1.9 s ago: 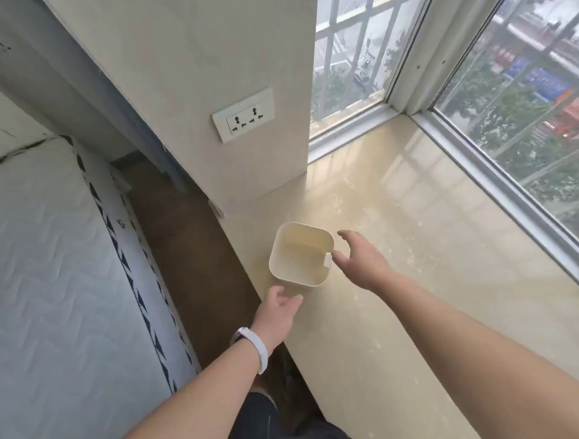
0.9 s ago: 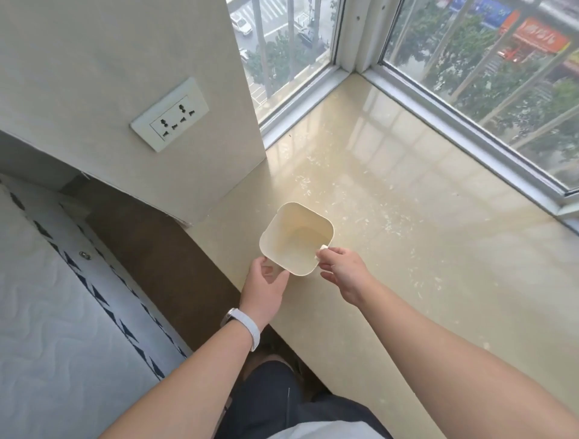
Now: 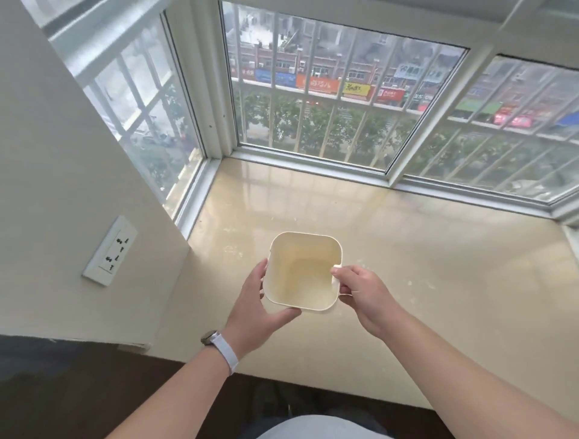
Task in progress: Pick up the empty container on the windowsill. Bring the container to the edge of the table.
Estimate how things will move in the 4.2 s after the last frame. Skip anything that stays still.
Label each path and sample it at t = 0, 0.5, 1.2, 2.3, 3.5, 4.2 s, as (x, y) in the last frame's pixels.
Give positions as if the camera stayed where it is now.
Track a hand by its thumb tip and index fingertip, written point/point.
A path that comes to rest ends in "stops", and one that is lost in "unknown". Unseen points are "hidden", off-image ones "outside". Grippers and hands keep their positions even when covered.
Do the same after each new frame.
cream square plastic container: (303, 271) (399, 311) outside outside hidden hidden
left hand: (300, 310)/(270, 259) (381, 350)/(366, 283) outside outside unknown
right hand: (331, 271)/(330, 278) (430, 321)/(425, 325) outside outside unknown

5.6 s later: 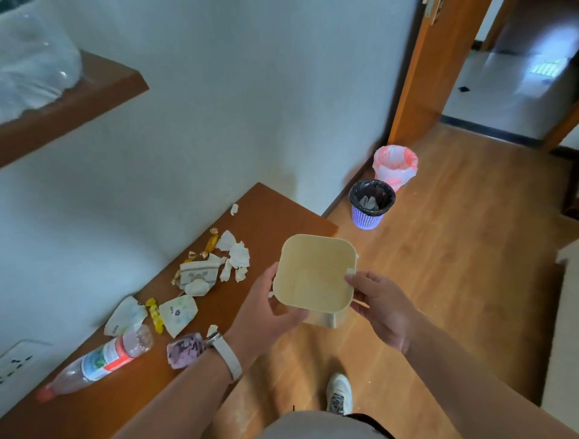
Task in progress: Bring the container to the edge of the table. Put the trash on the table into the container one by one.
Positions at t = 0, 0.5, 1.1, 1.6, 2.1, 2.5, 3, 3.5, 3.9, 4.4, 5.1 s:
cream square plastic container: (315, 276) (337, 265) (323, 291) (316, 302) (296, 301) (286, 306) (273, 311) (272, 316) (270, 316) (278, 312) (280, 307)
flat white tissue scrap: (265, 287) (265, 287) (269, 286) (269, 293) (275, 286) (270, 307) hidden hidden hidden hidden hidden
small crumpled tissue wad: (212, 330) (212, 330) (212, 330) (212, 330) (212, 330) (212, 330) (212, 330) (212, 330) (213, 333) (246, 298) hidden
left hand: (314, 311)/(283, 261) (328, 294)/(312, 253) (275, 288)/(267, 269) (264, 293)/(268, 288) (268, 283)/(268, 282) (264, 297)/(266, 294) (214, 335)/(215, 320) (209, 343)/(203, 323) (213, 329)/(214, 325) (245, 301)/(246, 297) (234, 308)/(236, 295)
right hand: (344, 277)/(344, 278) (362, 268)/(365, 271) (342, 291)/(347, 298) (333, 301)/(341, 308) (310, 299)/(321, 308) (298, 307)/(306, 315) (287, 311)/(295, 318) (285, 313)/(293, 319) (285, 315)/(294, 320) (293, 312)/(302, 320) (297, 308)/(304, 315)

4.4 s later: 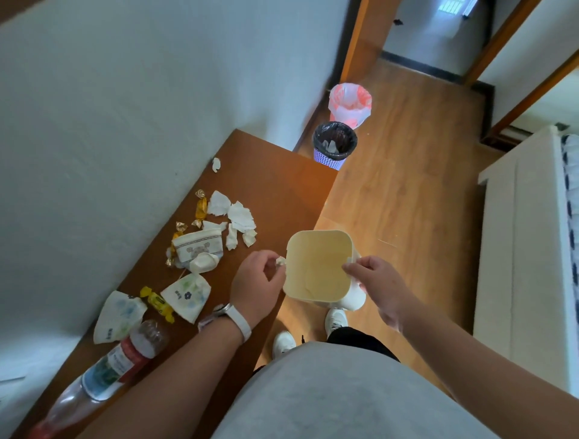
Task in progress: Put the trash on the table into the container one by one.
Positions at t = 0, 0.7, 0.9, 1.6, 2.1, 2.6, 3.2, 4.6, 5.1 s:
cream square plastic container: (321, 268) (326, 263) (315, 262) (304, 268) (315, 260) (334, 238) (337, 211) (359, 220) (351, 219)
pink printed wrapper: (233, 328) (233, 328) (233, 328) (233, 341) (268, 243) (344, 220) stops
large white tissue piece: (242, 218) (242, 218) (242, 218) (242, 218) (242, 218) (242, 218) (247, 220) (329, 244) (329, 244)
left hand: (283, 265)/(280, 260) (273, 274)/(267, 260) (237, 302)/(229, 286) (220, 325)/(220, 327) (250, 239)/(251, 234) (293, 225)/(294, 218) (248, 220)/(243, 212) (344, 216)/(347, 213) (273, 232)/(268, 220)
right hand: (343, 265)/(348, 271) (348, 259)/(352, 265) (336, 257)/(340, 263) (322, 260)/(329, 266) (334, 255)/(341, 260) (356, 235)/(359, 243) (357, 208)/(360, 215) (376, 217)/(380, 228) (370, 216)/(375, 225)

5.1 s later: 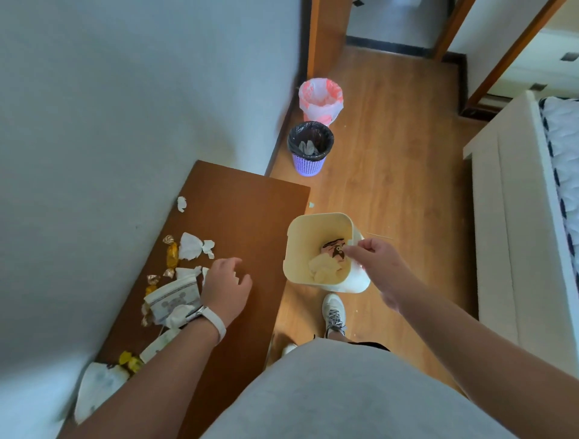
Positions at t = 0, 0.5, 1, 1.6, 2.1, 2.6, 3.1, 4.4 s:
cream square plastic container: (323, 252) (302, 252) (304, 246) (318, 251) (298, 253) (290, 252) (289, 255) (311, 245)
small white tissue scrap: (232, 284) (236, 289) (240, 264) (318, 258) hidden hidden hidden hidden
long twisted tissue scrap: (204, 274) (204, 274) (204, 274) (204, 274) (208, 277) (212, 280) (215, 283) hidden
left hand: (247, 272)/(241, 259) (237, 289)/(236, 272) (245, 262)/(244, 255) (319, 258)/(318, 248) (239, 258)/(234, 247) (207, 289)/(209, 266) (214, 283)/(213, 274) (262, 238)/(262, 234)
right hand: (342, 247)/(350, 254) (317, 246)/(328, 252) (319, 238)/(329, 246) (331, 247)/(340, 253) (313, 246)/(325, 250) (307, 245)/(317, 246) (303, 248)/(314, 251) (327, 240)/(336, 244)

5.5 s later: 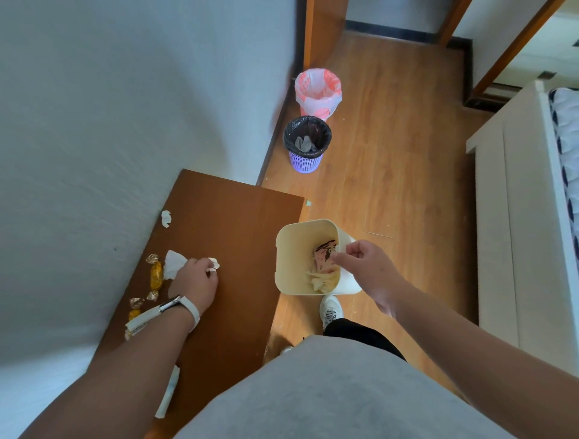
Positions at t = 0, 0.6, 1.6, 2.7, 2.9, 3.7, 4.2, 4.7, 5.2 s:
cream square plastic container: (313, 258) (308, 271) (297, 278) (295, 286) (297, 288) (289, 290) (278, 266) (276, 257) (275, 270)
small twisted tissue scrap: (213, 264) (263, 256) hidden hidden hidden hidden hidden hidden hidden
folded white tissue scrap: (175, 296) (175, 296) (205, 291) (267, 252) (310, 270) (303, 279) stops
broad white tissue piece: (174, 264) (174, 264) (174, 264) (174, 264) (174, 264) (174, 264) (178, 264) (186, 268) (247, 244)
left hand: (210, 268)/(210, 265) (265, 257)/(265, 254) (203, 304)/(198, 289) (249, 267)/(256, 262) (294, 292)/(303, 287) (203, 291)/(194, 270) (181, 275)/(170, 259) (179, 270)/(183, 267) (240, 252)/(243, 246)
right hand: (331, 252)/(339, 256) (326, 265)/(335, 268) (314, 275)/(325, 272) (317, 285)/(324, 280) (320, 291)/(323, 287) (309, 288)/(317, 280) (297, 265)/(306, 259) (298, 254)/(305, 252) (293, 268)/(303, 262)

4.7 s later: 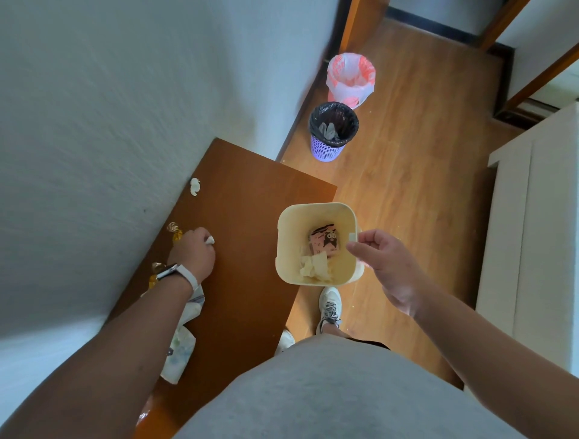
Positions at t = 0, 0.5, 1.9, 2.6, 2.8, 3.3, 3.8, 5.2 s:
cream square plastic container: (318, 244) (317, 258) (310, 228) (320, 231) (324, 237) (328, 243) (323, 252) (281, 236)
broad white tissue piece: (209, 240) (281, 227) (319, 245) stops
tiny crumpled white tissue: (194, 186) (194, 186) (197, 184) (228, 199) (235, 201) (264, 214) hidden hidden
gold wrapped candy: (175, 234) (175, 234) (175, 234) (175, 234) (175, 234) (175, 234) (175, 234) (198, 227)
left hand: (206, 241)/(208, 239) (283, 233)/(287, 228) (201, 200)/(195, 183) (225, 207)/(218, 204) (238, 210)/(229, 187) (267, 213)/(267, 211) (325, 269)/(328, 247) (203, 232)/(196, 225)
right hand: (344, 244)/(346, 244) (340, 258)/(344, 253) (336, 223)/(338, 228) (346, 229)/(347, 232) (350, 235)/(350, 237) (350, 243)/(353, 243) (347, 253)/(348, 253) (301, 229)/(308, 231)

